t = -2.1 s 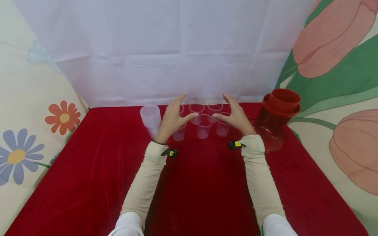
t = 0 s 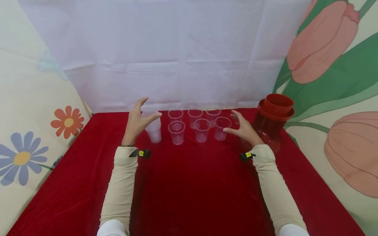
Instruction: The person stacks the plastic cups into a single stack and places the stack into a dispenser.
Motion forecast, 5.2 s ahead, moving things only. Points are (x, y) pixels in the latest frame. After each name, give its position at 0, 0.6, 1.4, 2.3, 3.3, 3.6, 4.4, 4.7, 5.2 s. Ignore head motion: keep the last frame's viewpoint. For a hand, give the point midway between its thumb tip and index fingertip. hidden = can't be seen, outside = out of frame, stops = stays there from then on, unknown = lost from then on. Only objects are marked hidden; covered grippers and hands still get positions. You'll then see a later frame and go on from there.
clear plastic cup: (221, 128) (221, 128) (221, 128) (221, 128) (223, 126) (224, 125) (224, 120) (224, 117) (223, 114)
left hand: (154, 105) (143, 112) (145, 120) (152, 119) stops
right hand: (230, 120) (230, 122) (231, 123) (227, 123) (228, 121) (228, 120) (229, 114) (229, 112) (229, 109)

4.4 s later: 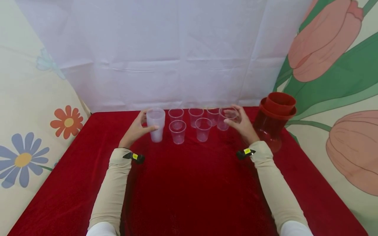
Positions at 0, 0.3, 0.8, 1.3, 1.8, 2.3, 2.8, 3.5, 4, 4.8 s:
clear plastic cup: (225, 119) (225, 116) (225, 114) (224, 112) (222, 110) (220, 109) (219, 107) (214, 105) (213, 105) (206, 103)
right hand: (231, 113) (231, 111) (230, 108) (228, 106) (227, 105) (225, 103) (223, 102) (218, 100) (217, 100) (211, 97)

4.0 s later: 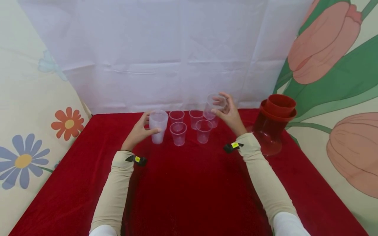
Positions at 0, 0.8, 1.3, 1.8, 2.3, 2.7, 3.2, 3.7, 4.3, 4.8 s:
clear plastic cup: (213, 106) (207, 105) (202, 104) (196, 105) (192, 105) (189, 105) (183, 105) (179, 105) (174, 105) (167, 107)
right hand: (218, 101) (212, 99) (206, 99) (201, 100) (197, 100) (193, 100) (187, 101) (182, 101) (177, 102) (170, 102)

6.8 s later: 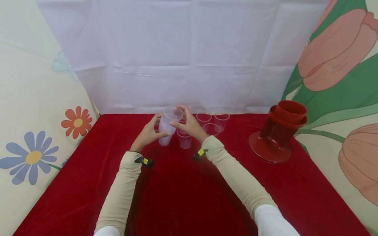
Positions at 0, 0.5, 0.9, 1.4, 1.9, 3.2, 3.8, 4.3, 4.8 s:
right hand: (175, 115) (175, 117) (174, 118) (173, 120) (173, 122) (193, 114) (203, 112) (207, 113) (210, 113)

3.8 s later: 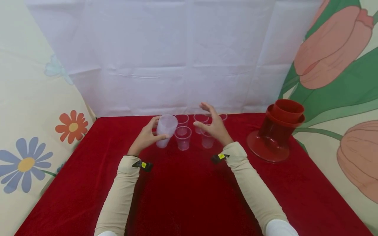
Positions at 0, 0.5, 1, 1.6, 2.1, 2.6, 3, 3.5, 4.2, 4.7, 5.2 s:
right hand: (200, 113) (204, 114) (208, 114) (212, 112) (213, 116) (214, 122) (214, 124) (214, 126) (212, 129) (209, 131) (210, 132)

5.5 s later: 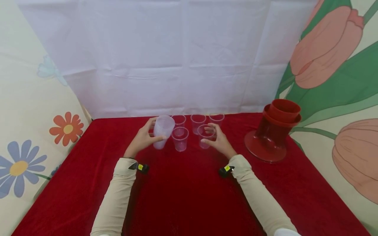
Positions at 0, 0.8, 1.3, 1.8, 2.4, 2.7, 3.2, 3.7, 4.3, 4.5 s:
clear plastic cup: (206, 136) (207, 132) (208, 129) (209, 127) (210, 124) (210, 122) (210, 119) (209, 118) (207, 116) (206, 115)
right hand: (207, 133) (209, 127) (211, 124) (212, 122) (213, 119) (214, 117) (214, 114) (213, 113) (212, 111) (211, 111)

